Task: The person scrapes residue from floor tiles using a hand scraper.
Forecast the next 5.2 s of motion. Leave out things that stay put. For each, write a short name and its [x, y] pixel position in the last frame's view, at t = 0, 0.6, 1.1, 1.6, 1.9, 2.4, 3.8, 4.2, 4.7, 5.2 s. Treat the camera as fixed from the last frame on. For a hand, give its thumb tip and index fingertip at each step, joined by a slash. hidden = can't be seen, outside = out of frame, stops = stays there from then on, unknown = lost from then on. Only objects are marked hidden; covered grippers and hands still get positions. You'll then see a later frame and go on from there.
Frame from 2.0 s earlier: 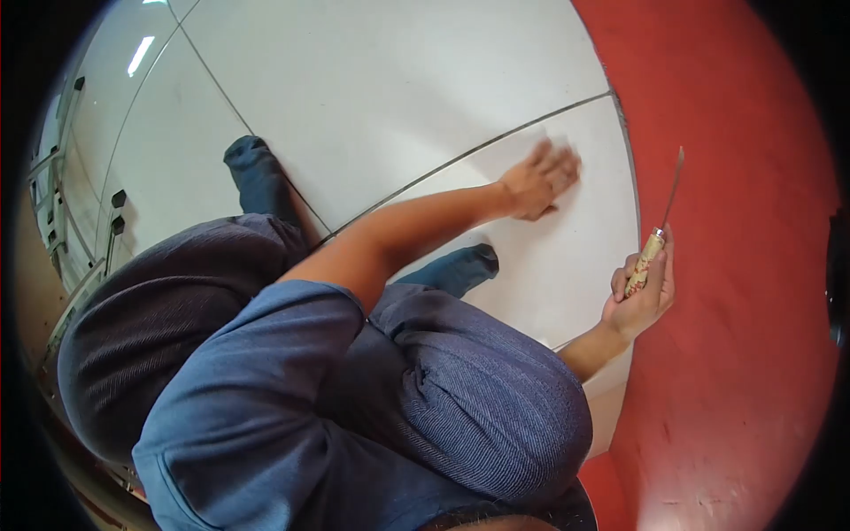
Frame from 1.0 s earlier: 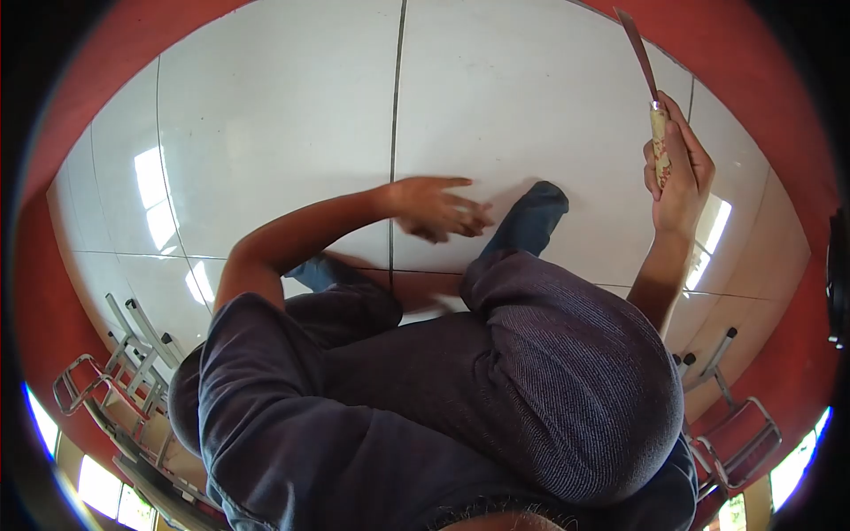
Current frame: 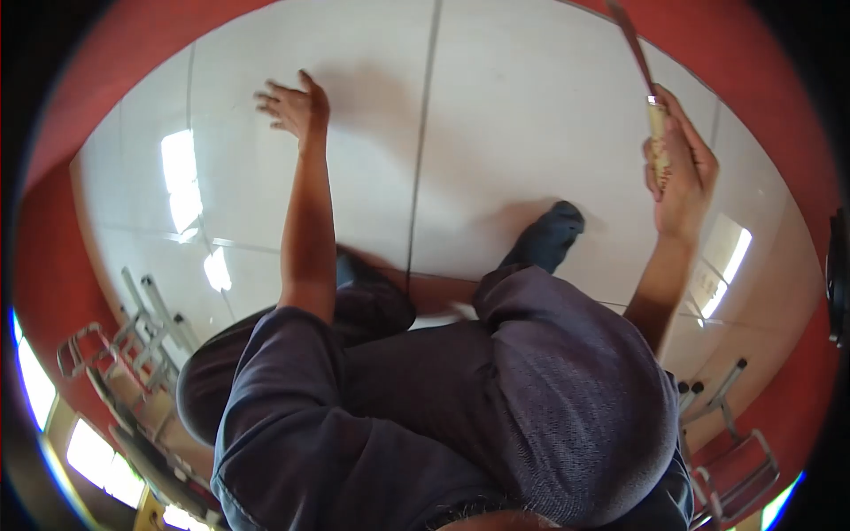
metal hand scraper with patterned cream handle: [652, 90] [627, 91] [582, 84] [585, 221] [558, 162] [568, 208] [555, 113] [578, 84] [604, 125] [622, 96]
left hand: [306, 70]/[265, 85] [534, 136]/[543, 94] [392, 82]/[354, 63] [542, 184]/[564, 226] [538, 135]/[566, 136] [554, 175]/[575, 188] [542, 88]/[562, 101] [562, 62]/[581, 78] [587, 100]/[605, 113] [606, 74]/[622, 87]
right hand: [670, 118]/[657, 92] [655, 119]/[631, 88] [590, 104]/[585, 85] [594, 241]/[590, 222] [560, 189]/[557, 173] [576, 222]/[571, 219] [568, 129]/[561, 117] [590, 99]/[588, 100] [626, 121]/[621, 122] [636, 112]/[628, 122]

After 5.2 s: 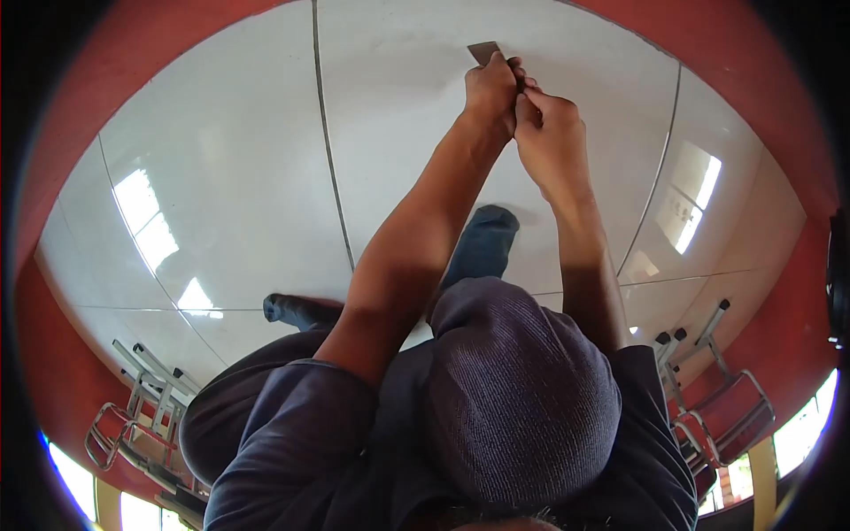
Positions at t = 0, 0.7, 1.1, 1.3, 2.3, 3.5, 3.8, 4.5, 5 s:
metal hand scraper with patterned cream handle: [511, 80] [518, 91] [499, 121] [469, 95] [478, 51] [536, 66] [541, 49] [513, 44] [462, 90]
left hand: [495, 54]/[515, 65] [508, 70]/[528, 85] [481, 93]/[503, 107] [454, 64]/[481, 75] [466, 26]/[497, 39] [531, 47]/[546, 63] [534, 28]/[557, 42] [494, 12]/[522, 26] [448, 57]/[477, 71]
right hand: [523, 103]/[518, 114] [528, 110]/[528, 117] [511, 154]/[507, 152] [486, 140]/[481, 128] [479, 71]/[490, 81] [539, 84]/[538, 99] [556, 71]/[556, 90] [524, 69]/[529, 83] [466, 106]/[476, 114]

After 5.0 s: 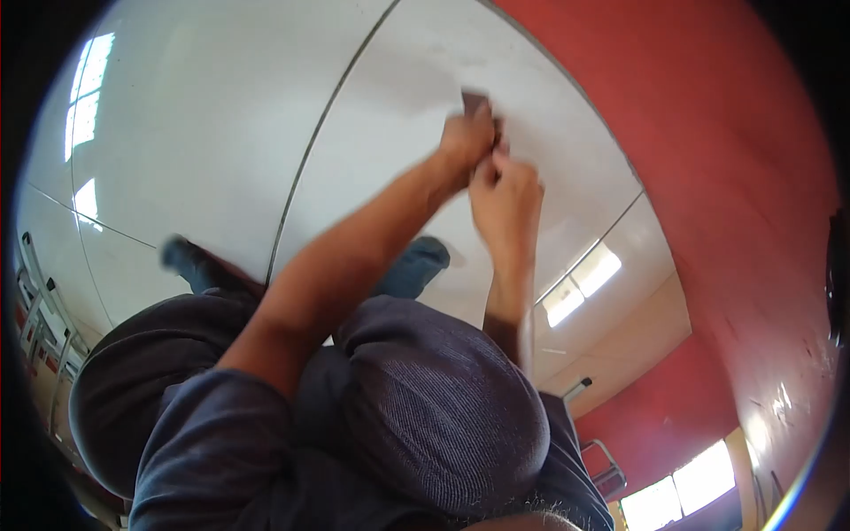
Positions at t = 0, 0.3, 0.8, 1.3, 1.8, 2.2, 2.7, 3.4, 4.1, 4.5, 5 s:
metal hand scraper with patterned cream handle: [486, 137] [466, 134] [447, 71] [408, 109] [394, 93] [396, 113] [575, 228] [624, 235] [605, 218] [573, 202] [414, 148]
left hand: [488, 100]/[501, 125] [464, 92]/[483, 113] [448, 42]/[467, 59] [406, 65]/[426, 84] [392, 53]/[417, 72] [374, 77]/[399, 98] [506, 121]/[496, 74] [522, 203]/[544, 163] [489, 106]/[494, 54] [483, 82]/[487, 39] [376, 110]/[440, 133]
right hand: [491, 156]/[489, 165] [466, 142]/[467, 150] [445, 84]/[451, 102] [400, 108]/[413, 124] [384, 107]/[397, 123] [406, 126]/[409, 114] [589, 259]/[581, 224] [636, 277]/[619, 231] [626, 270]/[609, 213] [589, 237]/[579, 198] [424, 174]/[422, 145]

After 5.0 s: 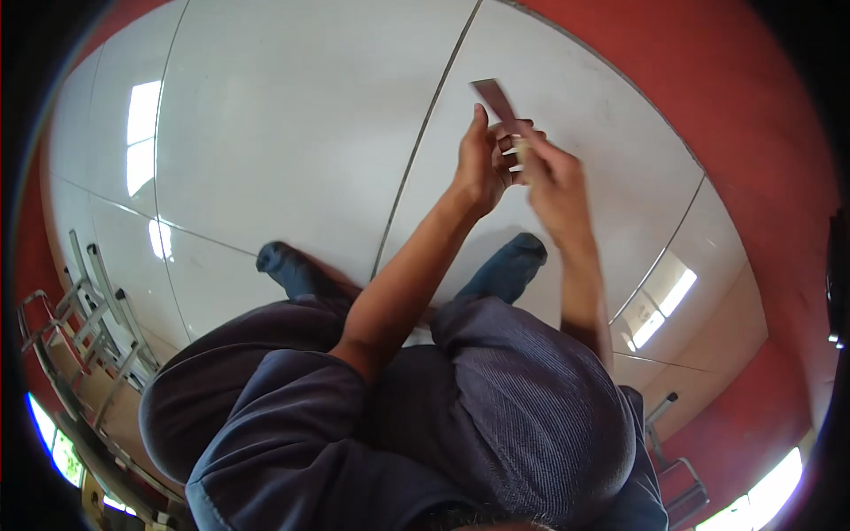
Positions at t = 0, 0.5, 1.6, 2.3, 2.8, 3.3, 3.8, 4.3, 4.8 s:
metal hand scraper with patterned cream handle: [515, 133] [455, 126] [394, 129] [387, 80] [440, 77] [447, 66] [438, 81] [445, 91] [448, 63]
left hand: [477, 105]/[529, 126] [449, 104]/[464, 106] [388, 109]/[405, 114] [393, 69]/[414, 83] [454, 68]/[467, 85] [459, 59]/[469, 72] [436, 67]/[449, 84] [454, 68]/[466, 78] [459, 58]/[466, 72]
right hand: [528, 152]/[520, 131] [454, 138]/[450, 127] [398, 140]/[397, 121] [374, 102]/[378, 90] [417, 83]/[419, 78] [431, 67]/[435, 69] [425, 92]/[434, 79] [443, 90]/[445, 97] [440, 70]/[442, 78]

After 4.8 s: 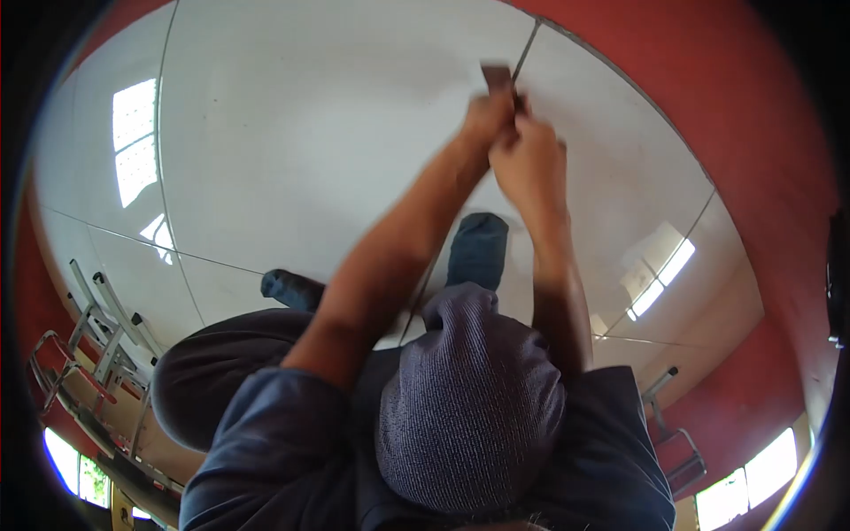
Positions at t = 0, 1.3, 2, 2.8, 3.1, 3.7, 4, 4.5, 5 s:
metal hand scraper with patterned cream handle: [507, 108] [453, 139] [430, 149] [392, 110] [412, 159] [402, 180] [392, 147] [386, 91] [425, 121]
left hand: [512, 94]/[519, 109] [460, 106]/[473, 118] [432, 123]/[452, 132] [390, 87]/[406, 95] [408, 133]/[425, 145] [391, 140]/[408, 147] [393, 119]/[409, 128] [390, 72]/[407, 77] [423, 95]/[442, 107]
right hand: [511, 129]/[507, 131] [450, 149]/[449, 142] [423, 165]/[422, 160] [391, 140]/[389, 112] [415, 189]/[412, 164] [395, 196]/[402, 190] [380, 174]/[392, 171] [380, 116]/[390, 112] [426, 144]/[429, 139]

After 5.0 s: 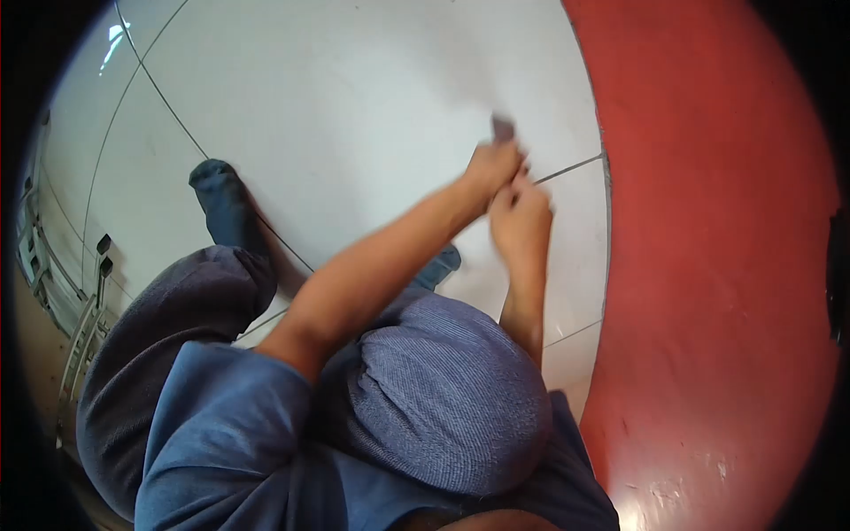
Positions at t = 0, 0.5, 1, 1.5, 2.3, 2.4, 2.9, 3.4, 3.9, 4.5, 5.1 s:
metal hand scraper with patterned cream handle: [510, 163] [509, 179] [506, 196] [473, 205] [481, 233] [480, 233] [513, 221] [530, 212] [546, 208] [570, 206] [581, 187]
left hand: [519, 142]/[523, 163] [517, 159]/[520, 178] [517, 175]/[518, 191] [478, 175]/[483, 193] [489, 202]/[494, 222] [487, 206]/[492, 223] [524, 199]/[523, 218] [539, 195]/[540, 209] [552, 190]/[556, 203] [574, 190]/[575, 205] [588, 168]/[586, 185]
right hand: [510, 186]/[505, 180] [504, 205]/[504, 198] [504, 222]/[501, 216] [468, 236]/[467, 228] [478, 259]/[480, 237] [478, 259]/[483, 237] [512, 242]/[504, 241] [526, 236]/[518, 235] [550, 225]/[542, 223] [575, 228]/[569, 221] [584, 210]/[575, 207]

